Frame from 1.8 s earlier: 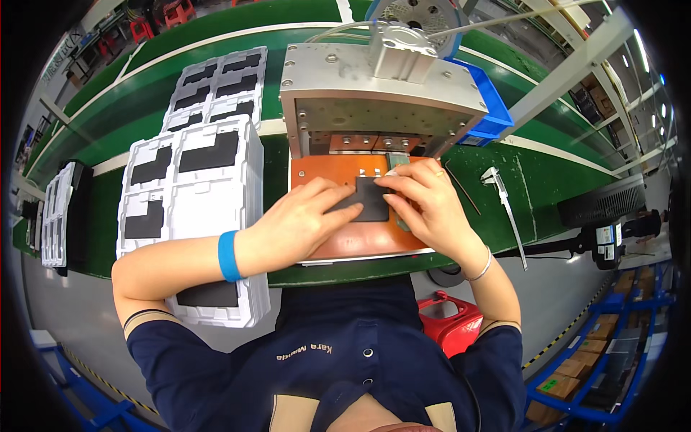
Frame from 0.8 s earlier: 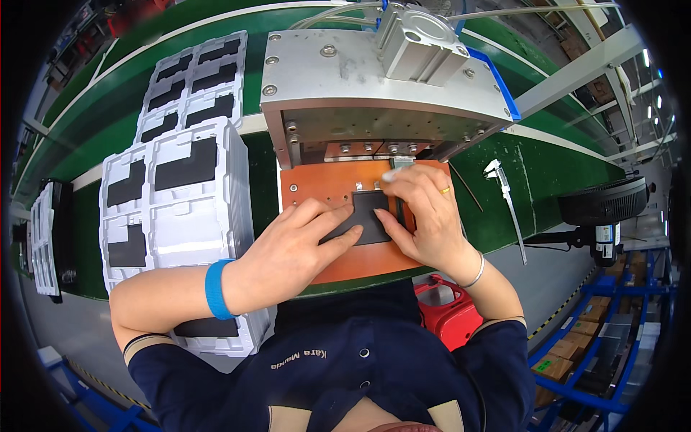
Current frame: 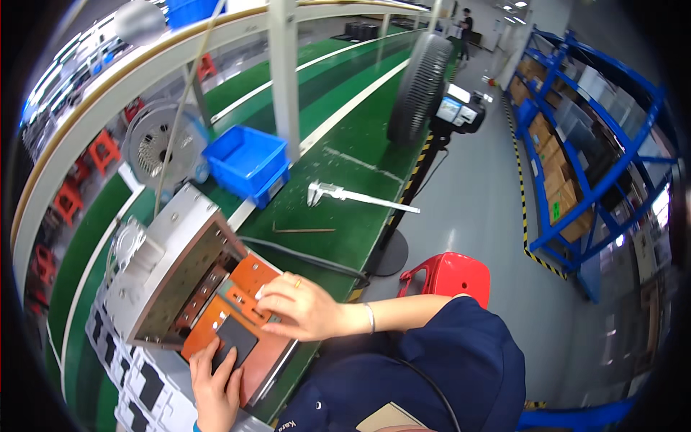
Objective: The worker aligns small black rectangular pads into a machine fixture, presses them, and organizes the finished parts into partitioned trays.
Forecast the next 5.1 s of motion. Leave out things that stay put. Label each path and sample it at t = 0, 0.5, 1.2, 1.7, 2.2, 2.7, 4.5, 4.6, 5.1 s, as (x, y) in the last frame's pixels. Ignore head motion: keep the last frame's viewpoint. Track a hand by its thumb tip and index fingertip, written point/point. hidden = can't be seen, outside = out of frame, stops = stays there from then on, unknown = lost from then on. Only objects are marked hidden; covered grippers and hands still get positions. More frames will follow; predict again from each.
black L-shaped pad: (234, 341) (220, 339) (216, 339) (230, 343) (237, 348) stops
left hand: (236, 375)/(233, 355) (217, 369)/(216, 353) (213, 368)/(210, 351) (230, 372)/(227, 356) (238, 375)/(233, 359) stops
right hand: (266, 328)/(262, 309) (310, 253)/(311, 245) (307, 258)/(308, 256) (314, 223)/(309, 226) (279, 215)/(279, 222) (273, 227)/(278, 231) stops

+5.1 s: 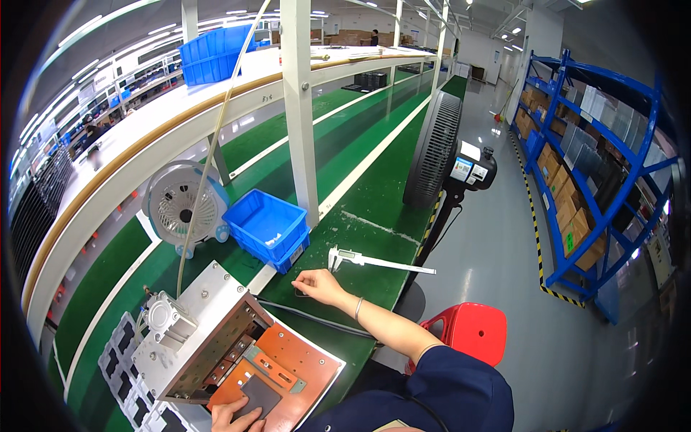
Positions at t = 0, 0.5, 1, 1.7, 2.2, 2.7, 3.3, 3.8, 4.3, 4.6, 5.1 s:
black L-shaped pad: (258, 399) (257, 396) (257, 395) (259, 396) (279, 375) (275, 372) (278, 363) (277, 366) (272, 365) (284, 362) (285, 364)
left hand: (260, 424)/(257, 410) (258, 420)/(255, 406) (256, 419)/(254, 405) (258, 421)/(254, 407) (300, 400)/(294, 384) (300, 396)/(296, 380) (303, 398)/(296, 380) (310, 398)/(302, 384) stops
right hand: (293, 284)/(298, 287) (290, 283)/(295, 286) (290, 283)/(294, 286) (291, 285)/(295, 287) (343, 219)/(341, 221) (342, 358)/(318, 344) (359, 382)/(319, 359) (366, 358)/(359, 340) (361, 361)/(346, 347) (363, 379)/(325, 362) (363, 381)/(326, 364)

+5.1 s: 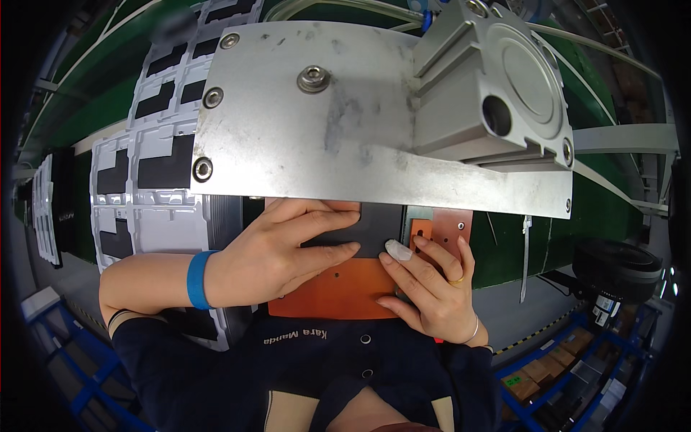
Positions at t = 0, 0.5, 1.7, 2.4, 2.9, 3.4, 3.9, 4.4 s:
black L-shaped pad: (374, 232) (374, 228) (179, 247) (176, 255) stops
black L-shaped pad: (117, 242) (117, 242) (117, 242) (121, 204) (375, 266) (372, 270) (376, 272) (376, 242)
left hand: (330, 267)/(347, 249) (333, 258)/(350, 244) (203, 219)/(207, 195) (141, 200)/(118, 202) (350, 236)/(343, 219) (328, 276)/(357, 255) (325, 285)/(353, 262) (319, 259)/(348, 239)
right hand: (379, 299)/(384, 258) (379, 294)/(385, 253) (460, 215)/(470, 190) (433, 234)/(445, 214) (409, 237)/(414, 224) (396, 233)/(389, 213) (416, 238)/(415, 227) (394, 280)/(399, 255)

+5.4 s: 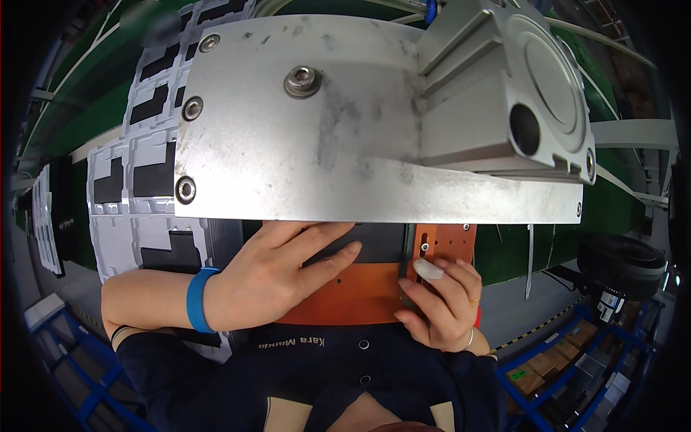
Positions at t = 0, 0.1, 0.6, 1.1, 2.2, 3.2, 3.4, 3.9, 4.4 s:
black L-shaped pad: (376, 242) (376, 243) (376, 229) (380, 229) (382, 242) (296, 226) (316, 217) (318, 218) (306, 213)
digital caliper: (530, 248) (530, 248) (530, 248) (530, 248) (530, 248) (530, 248) (526, 224) (561, 286) (464, 334)
left hand: (317, 273)/(346, 246) (316, 275)/(346, 248) (315, 270)/(347, 239) (318, 271)/(349, 240) (309, 269)/(344, 252) (305, 231)/(320, 190) (336, 208)/(347, 180) (342, 204)/(337, 191) (335, 199)/(341, 179)
right hand: (391, 310)/(400, 281) (394, 313)/(409, 289) (398, 305)/(417, 288) (379, 306)/(400, 285) (423, 237)/(417, 210) (513, 207)/(525, 197) (517, 216)/(524, 211) (529, 226)/(546, 207) (440, 203)/(472, 166)

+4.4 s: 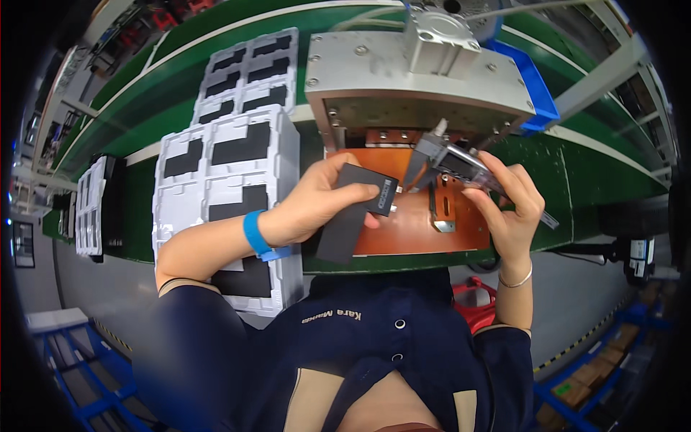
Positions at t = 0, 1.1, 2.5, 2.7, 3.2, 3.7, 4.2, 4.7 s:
black L-shaped pad: (353, 205) (351, 216) (154, 191) (177, 201) (192, 203) (183, 213) stops
black L-shaped pad: hidden hidden (192, 268) (192, 268) (192, 268) (202, 261) (325, 216) (408, 220)
digital caliper: (472, 171) (468, 182) (568, 196) (558, 194) (549, 185) (549, 189) (531, 197) (531, 197)
left hand: (376, 190)/(380, 179) (372, 199)/(374, 189) (178, 183)/(188, 152) (210, 202)/(208, 174) (204, 205)/(196, 179) (205, 239)/(193, 248) (322, 196)/(289, 203) (380, 252)/(391, 222)
right hand: (463, 191)/(482, 151) (456, 209)/(477, 166) (564, 202)/(573, 190) (555, 196)/(564, 191) (546, 181)/(555, 175) (547, 187)/(555, 180) (543, 183)/(546, 177) (424, 210)/(418, 194)

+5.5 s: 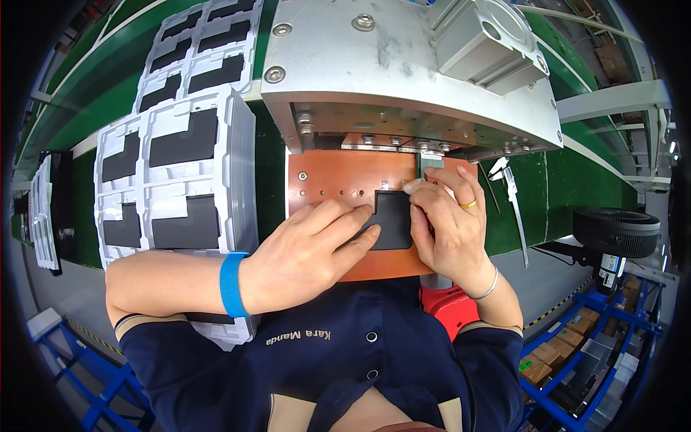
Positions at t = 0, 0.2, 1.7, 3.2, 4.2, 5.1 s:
black L-shaped pad: (389, 222) (382, 219) (382, 206) (146, 233) (155, 245) hidden
black L-shaped pad: (211, 319) (211, 319) (211, 319) (211, 319) (239, 252) (372, 211)
left hand: (344, 256)/(372, 230) (340, 252)/(363, 230) (333, 247)/(356, 216) (144, 266)/(142, 245) (251, 261)/(237, 231) (335, 243)/(355, 205)
right hand: (414, 208)/(412, 193) (432, 215)/(443, 199) (427, 275)/(446, 266) (364, 206)/(366, 195) (367, 192)/(362, 173) (391, 199)/(388, 180)

